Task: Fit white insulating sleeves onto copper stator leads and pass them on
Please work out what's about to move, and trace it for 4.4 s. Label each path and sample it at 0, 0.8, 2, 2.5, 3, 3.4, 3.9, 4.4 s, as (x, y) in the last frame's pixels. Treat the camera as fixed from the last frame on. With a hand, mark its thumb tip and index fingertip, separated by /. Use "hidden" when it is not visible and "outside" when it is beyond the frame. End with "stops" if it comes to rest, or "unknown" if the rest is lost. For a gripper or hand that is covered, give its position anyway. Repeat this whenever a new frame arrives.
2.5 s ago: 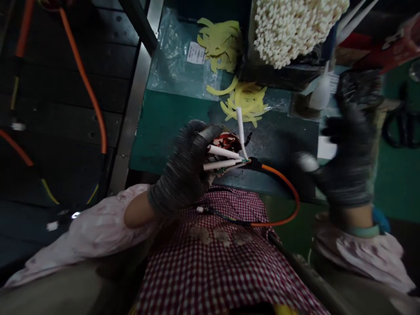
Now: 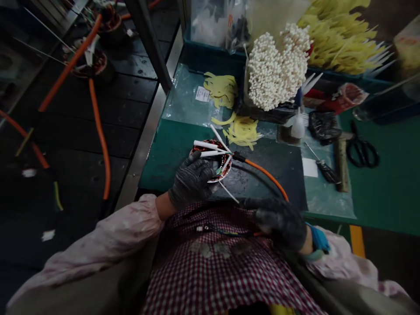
thin white tie string: (227, 191) (223, 181) (224, 166) hidden hidden hidden hidden hidden
thin white tie string: hidden hidden hidden hidden hidden (267, 175) (226, 193) (228, 155)
left hand: (218, 180)/(220, 171) (218, 178)/(224, 169) (215, 179)/(219, 175) (203, 184)/(205, 182) (214, 179)/(218, 171) (218, 181)/(216, 175) (221, 182)/(217, 174) (219, 181)/(220, 172)
right hand: (249, 215)/(237, 210) (219, 172)/(214, 170) (221, 144)/(219, 132) (215, 158)/(206, 139) (248, 97)/(247, 96) (297, 146)/(297, 147) (245, 219)/(235, 217) (219, 162)/(212, 162)

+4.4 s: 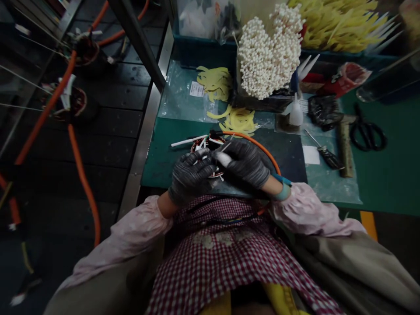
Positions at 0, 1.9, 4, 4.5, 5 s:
copper stator with orange cable: (210, 155) (207, 155) (241, 158) (239, 154) (234, 164)
small white glue bottle: (296, 113) (292, 108) (260, 168) (264, 169) hidden
thin white tie string: hidden hidden (247, 190) (246, 187) (239, 200)
thin white tie string: (225, 149) hidden hidden (266, 160) (260, 181)
left hand: (219, 175)/(219, 166) (200, 150)/(202, 136) (250, 143)/(245, 135) (250, 141)/(245, 136) (240, 169)/(247, 138)
right hand: (215, 155)/(209, 157) (288, 115)/(294, 113) (252, 167)/(255, 159) (259, 170)/(257, 161) unknown

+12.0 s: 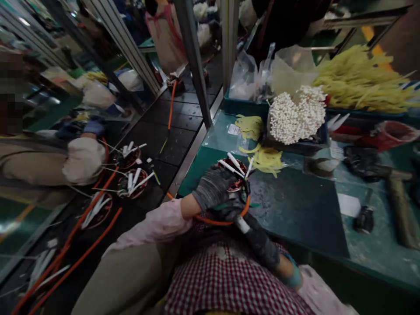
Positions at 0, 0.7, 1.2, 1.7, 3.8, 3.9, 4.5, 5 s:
copper stator with orange cable: (233, 176) (230, 184) (236, 188) (234, 187) (234, 184) (234, 184) (240, 186) (231, 184)
left hand: (234, 191)/(236, 180) (222, 198)/(226, 200) (251, 188)/(255, 175) (250, 181)/(258, 168) unknown
right hand: (234, 215)/(223, 214) (237, 201)/(233, 192) (275, 198)/(271, 187) (266, 205)/(270, 199) (270, 182)/(261, 183) (271, 182)/(260, 183) (273, 180)/(263, 176) (247, 188)/(237, 184)

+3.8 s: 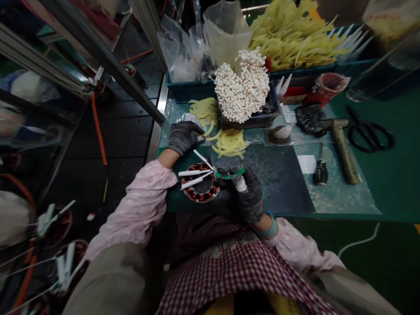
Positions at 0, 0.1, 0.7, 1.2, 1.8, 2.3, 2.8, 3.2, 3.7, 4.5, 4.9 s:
copper stator with orange cable: (201, 183) (201, 183) (206, 184) (199, 183) (196, 189) (196, 189) (196, 190) (208, 193) (209, 191) (208, 191) (214, 188)
right hand: (233, 170)/(228, 171) (234, 170)/(228, 171) (234, 168)/(226, 164) (207, 187)/(201, 183) (193, 210)/(189, 207) (192, 210)/(190, 204) (209, 205)/(199, 200) (212, 212)/(209, 199) (214, 208)/(213, 192) (212, 199)/(218, 173) (225, 200)/(218, 185)

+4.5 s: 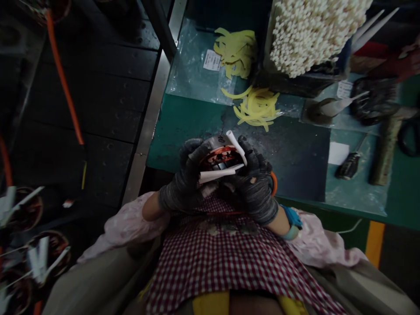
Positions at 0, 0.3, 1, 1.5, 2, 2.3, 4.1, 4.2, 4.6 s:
copper stator with orange cable: (220, 159) (230, 156) (238, 154) (216, 159) (218, 160) (214, 163) (200, 158) (200, 154) (205, 144)
black-handled screwdriver: (350, 164) (350, 164) (350, 164) (361, 160) (286, 200) (249, 186) (276, 180) (379, 155) (355, 140)
left hand: (221, 183)/(212, 147) (227, 173)/(222, 141) (228, 170)/(229, 138) (229, 175)/(224, 135) (231, 178)/(217, 142) (230, 184)/(214, 148) (216, 174)/(201, 140) (216, 170)/(201, 132) unknown
right hand: (221, 168)/(235, 141) (236, 172)/(232, 155) (236, 171)/(232, 160) (329, 152)/(349, 136) (295, 202)/(286, 186) (256, 192)/(234, 182) (264, 158)/(262, 148) (304, 154)/(302, 143) (342, 139)/(348, 123)

